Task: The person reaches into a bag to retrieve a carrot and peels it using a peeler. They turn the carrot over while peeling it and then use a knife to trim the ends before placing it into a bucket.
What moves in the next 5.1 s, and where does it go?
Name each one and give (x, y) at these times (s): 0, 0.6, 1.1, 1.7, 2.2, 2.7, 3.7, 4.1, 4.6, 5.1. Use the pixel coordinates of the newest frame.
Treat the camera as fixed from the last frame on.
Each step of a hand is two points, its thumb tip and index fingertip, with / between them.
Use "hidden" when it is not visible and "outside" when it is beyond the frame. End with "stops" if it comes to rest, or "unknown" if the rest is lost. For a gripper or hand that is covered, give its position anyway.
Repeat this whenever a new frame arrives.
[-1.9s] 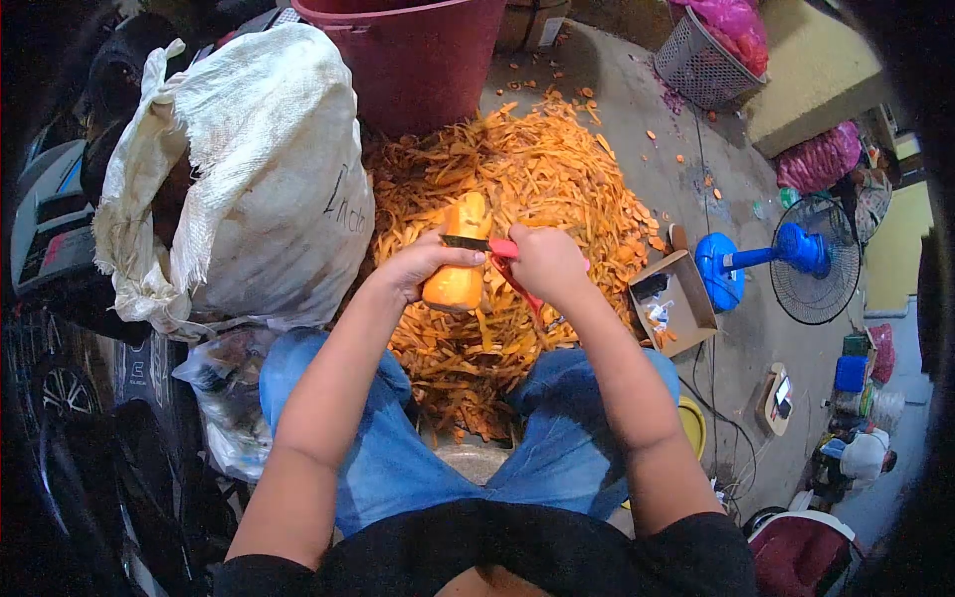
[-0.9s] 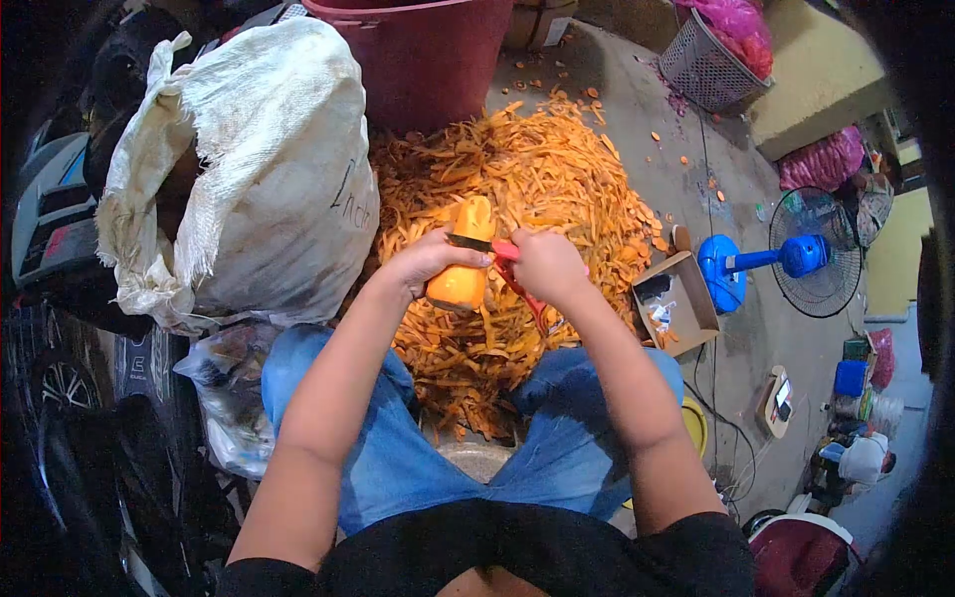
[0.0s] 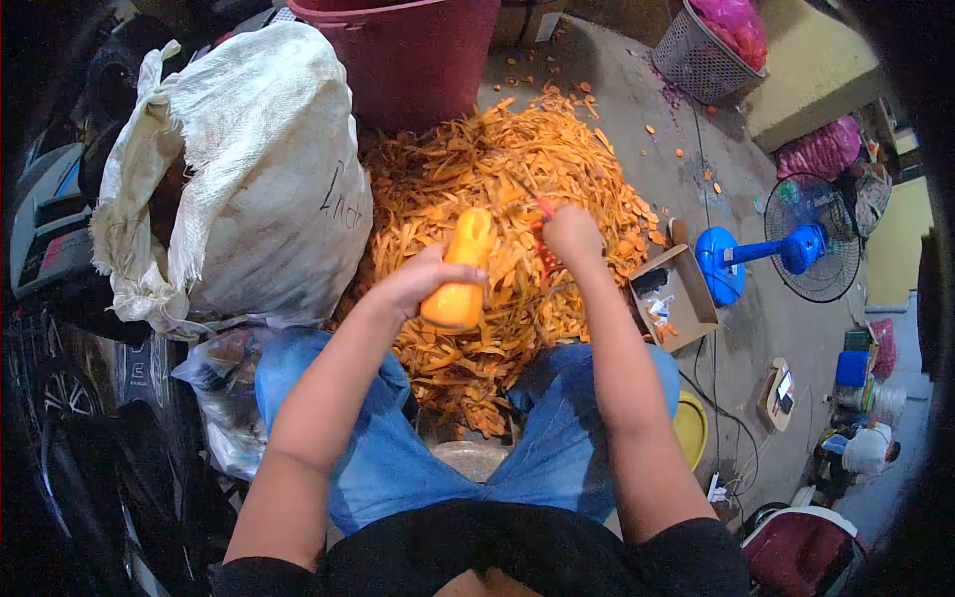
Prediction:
large orange carrot: (461, 269) (459, 259) (445, 254) (473, 284) (460, 257) (472, 263) (472, 276) (477, 268) (495, 282) (483, 263)
red-handled knife: (539, 201) (514, 212) (481, 236) (544, 214) (506, 226) (614, 174) (523, 199) (600, 173) (639, 176) (613, 177)
orange-red plastic peeler: (546, 251) (528, 262) (514, 282) (552, 261) (531, 280) (559, 222) (485, 243) (536, 213) (577, 202) (554, 210)
left hand: (486, 275)/(483, 251) (478, 273)/(483, 239) (468, 254)/(467, 233) (487, 307)/(494, 266) (482, 263)/(485, 240) (464, 221)/(492, 237) (462, 230)/(493, 236) (462, 231)/(492, 244) (494, 245)/(521, 265) (507, 267)/(494, 243)
right hand: (541, 225)/(554, 230) (524, 229)/(542, 231) (501, 247)/(517, 244) (555, 236)/(562, 237) (526, 238)/(540, 237) (572, 177)/(557, 189) (506, 198)/(506, 209) (566, 172)/(552, 186) (616, 172)/(601, 186) (583, 173)/(566, 177)

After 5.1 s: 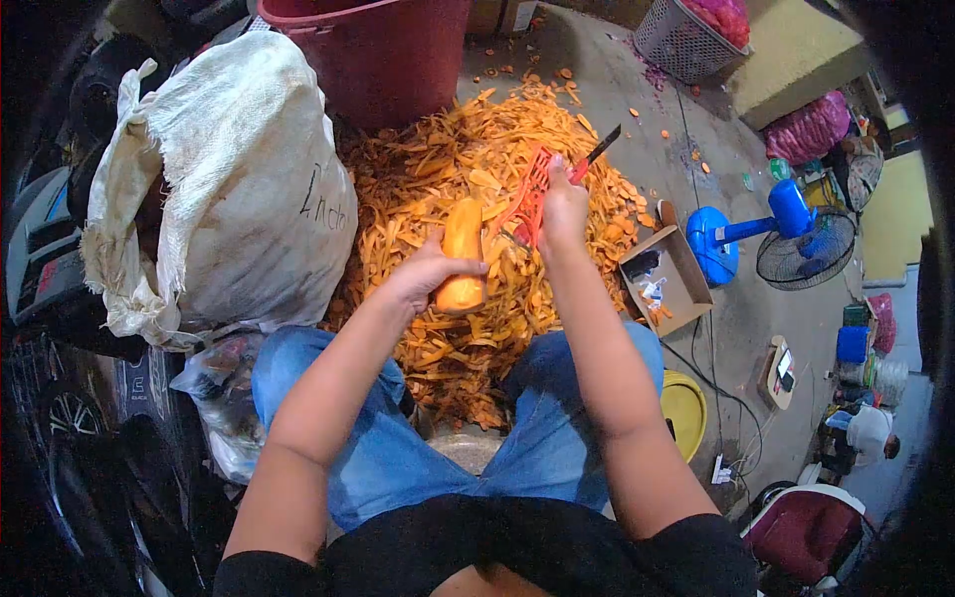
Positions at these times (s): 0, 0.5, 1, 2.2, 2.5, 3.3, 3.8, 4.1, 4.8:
large orange carrot: (461, 255) (465, 254) (468, 253) (485, 290) (483, 280) (457, 245) (458, 252) (483, 278) (472, 280)
red-handled knife: (588, 160) (575, 157) (573, 155) (563, 168) (618, 159) (566, 154) (527, 164) (573, 163) (561, 164)
orange-red plastic peeler: (530, 197) (520, 197) (519, 197) (519, 194) (560, 183) (521, 187) (476, 219) (532, 185) (518, 192)
left hand: (484, 257)/(472, 235) (462, 225)/(482, 237) (478, 257)/(480, 227) (474, 247)/(496, 260) (481, 249)/(499, 263) (455, 224)/(473, 233) (456, 222)/(484, 232) (475, 242)/(497, 260) (463, 241)/(485, 255)
right hand: (557, 158)/(541, 163) (547, 154)/(530, 179) (545, 156)/(532, 181) (540, 164)/(540, 179) (590, 156)/(580, 172) (545, 151)/(545, 170) (502, 168)/(500, 191) (555, 154)/(552, 166) (548, 155)/(546, 168)

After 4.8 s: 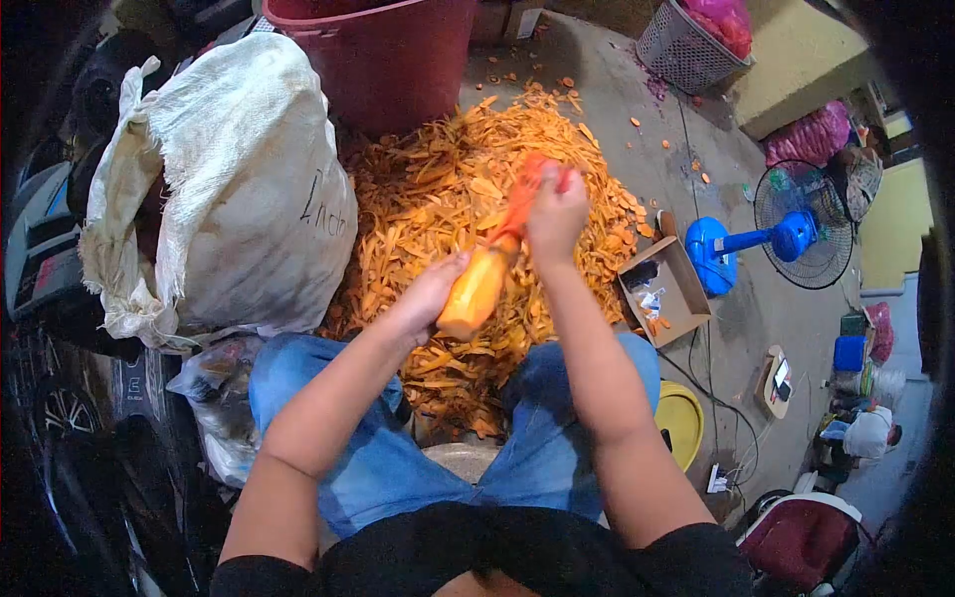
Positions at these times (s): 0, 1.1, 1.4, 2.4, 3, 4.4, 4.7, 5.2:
large orange carrot: (473, 291) (464, 279) (494, 304) (487, 294) (452, 265) (461, 269) (466, 285) (459, 261)
red-handled knife: (564, 176) (546, 179) (607, 177) (580, 183) (543, 170) (602, 160) (562, 175) (574, 172)
orange-red plastic peeler: (521, 203) (492, 226) (564, 191) (542, 200) (483, 220) (535, 195) (505, 214) (507, 219)
left hand: (465, 252)/(487, 267) (459, 238)/(485, 250) (483, 268)/(502, 291) (473, 259)/(500, 278) (448, 227)/(481, 237) (445, 235)/(484, 253) (454, 240)/(491, 258) (443, 227)/(482, 241)
right hand: (551, 167)/(549, 179) (522, 181)/(515, 196) (592, 168)/(584, 181) (569, 173)/(562, 186) (512, 175)/(508, 197) (568, 157)/(549, 173) (536, 176)/(526, 187) (539, 177)/(527, 195)

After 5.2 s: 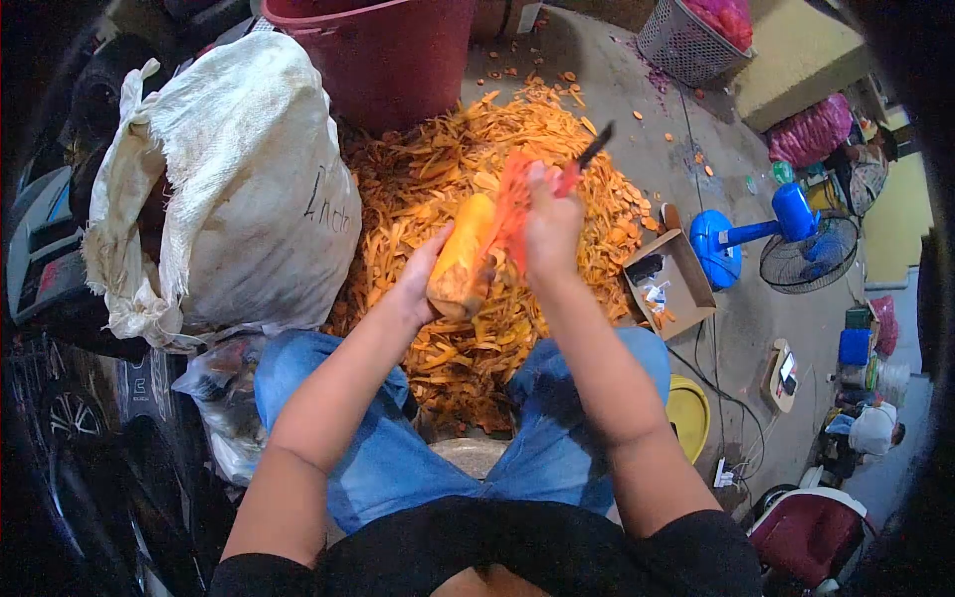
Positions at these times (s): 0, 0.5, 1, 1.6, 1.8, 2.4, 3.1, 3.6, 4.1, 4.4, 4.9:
large orange carrot: (464, 255) (455, 249) (456, 255) (483, 286) (454, 256) (466, 284) (451, 258) (485, 282) (460, 276) (496, 292) (463, 222)
red-handled knife: (577, 164) (530, 172) (543, 167) (617, 158) (548, 169) (532, 185) (515, 185) (612, 169) (511, 187) (615, 169) (508, 225)
orange-red plastic peeler: (512, 212) (484, 224) (488, 222) (565, 184) (488, 219) (494, 209) (469, 235) (563, 188) (471, 224) (570, 185) (512, 278)
left hand: (447, 221)/(486, 235) (446, 216)/(481, 223) (448, 221)/(480, 226) (483, 258)/(506, 281) (447, 220)/(481, 230) (462, 236)/(488, 254) (438, 225)/(471, 224) (477, 249)/(505, 272) (443, 227)/(475, 231) (485, 254)/(513, 283) (473, 249)/(449, 218)
right hand: (543, 169)/(531, 188) (508, 179)/(500, 198) (514, 176)/(506, 187) (590, 160)/(584, 172) (521, 173)/(516, 189) (523, 173)/(519, 190) (491, 187)/(489, 203) (591, 165)/(582, 179) (497, 180)/(496, 193) (594, 165)/(587, 177) (520, 242)/(523, 245)

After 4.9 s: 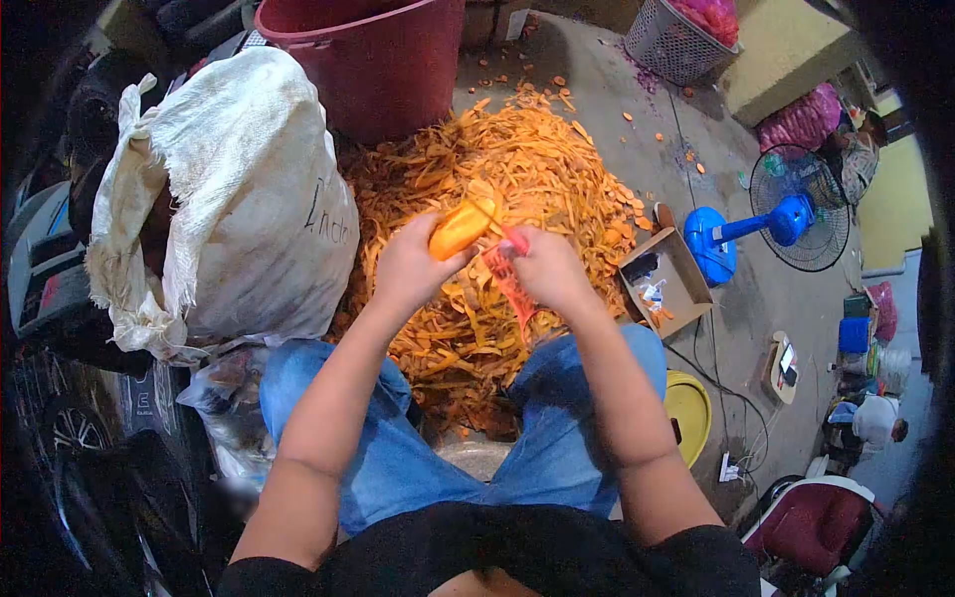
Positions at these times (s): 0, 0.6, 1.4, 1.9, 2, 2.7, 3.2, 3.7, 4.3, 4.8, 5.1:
large orange carrot: (460, 228) (463, 254) (466, 251) (443, 214) (446, 217) (465, 231) (470, 252) (459, 233) (469, 250) (487, 240) (480, 240)
red-handled knife: (503, 230) (518, 211) (536, 188) (483, 223) (483, 223) (497, 222) (503, 225) (486, 251) (516, 204) (579, 175) (608, 172)
orange-red plastic peeler: (509, 281) (501, 310) (509, 261) (496, 264) (496, 265) (500, 264) (504, 275) (489, 289) (493, 281) (535, 202) (559, 203)
left hand: (470, 254)/(446, 225) (474, 259)/(464, 218) (478, 275)/(466, 237) (454, 250)/(430, 214) (455, 251)/(430, 211) (477, 273)/(464, 227) (479, 299)/(473, 245) (479, 275)/(459, 217) (438, 230)/(470, 211) (471, 254)/(470, 233) (471, 272)/(456, 224)
right hand: (516, 245)/(519, 249) (460, 260)/(453, 248) (506, 203)/(498, 207) (493, 233)/(498, 229) (496, 235)/(498, 227) (501, 232)/(512, 228) (491, 234)/(501, 226) (485, 259)/(494, 260) (487, 215)/(475, 218) (554, 171)/(541, 186) (588, 173)/(576, 186)

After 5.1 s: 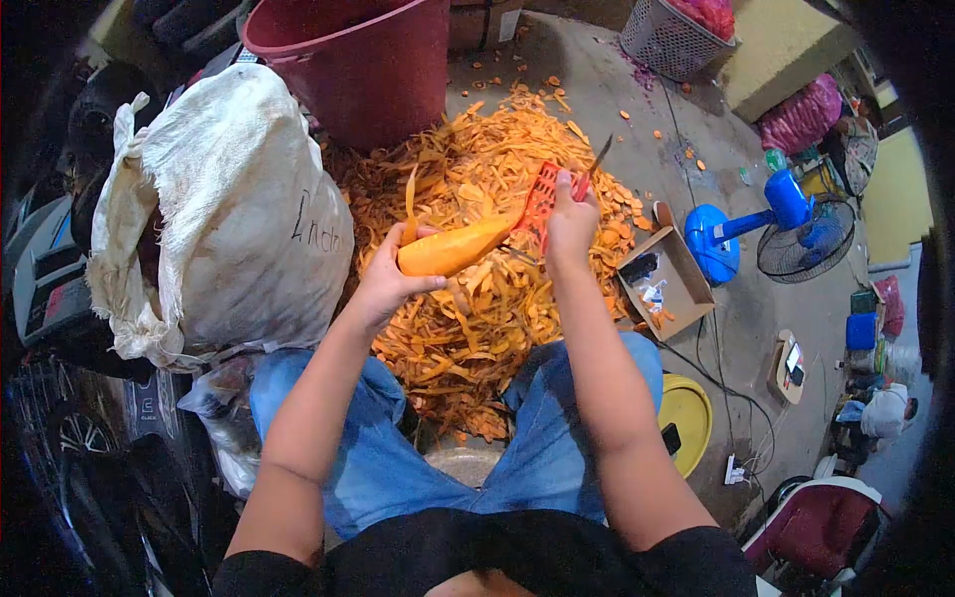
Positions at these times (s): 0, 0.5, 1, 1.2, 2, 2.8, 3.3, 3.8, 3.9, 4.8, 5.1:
large orange carrot: (455, 248) (458, 262) (466, 249) (459, 226) (445, 251) (473, 291) (448, 293) (456, 300) (460, 306) (459, 299) (453, 297)
red-handled knife: (589, 172) (636, 172) (558, 192) (532, 205) (573, 166) (615, 181) (542, 184) (578, 179) (624, 174) (524, 180) (507, 197)
orange-red plastic peeler: (539, 206) (577, 195) (518, 227) (492, 231) (519, 205) (571, 188) (501, 204) (532, 195) (570, 191) (477, 225) (464, 233)
left hand: (446, 280)/(432, 232) (441, 274)/(424, 254) (448, 262)/(440, 237) (424, 239)/(424, 215) (426, 230)/(459, 243) (452, 265)/(480, 282) (433, 255)/(461, 267) (439, 265)/(465, 280) (448, 270)/(479, 290) (441, 254)/(470, 254) (439, 247)/(477, 262)
right hand: (568, 173)/(556, 187) (614, 169)/(599, 179) (531, 190)/(510, 190) (503, 202)/(474, 201) (536, 175)/(526, 193) (605, 176)/(596, 184) (533, 174)/(532, 180) (565, 167)/(561, 178) (595, 169)/(586, 180) (504, 181)/(504, 192) (486, 195)/(494, 191)

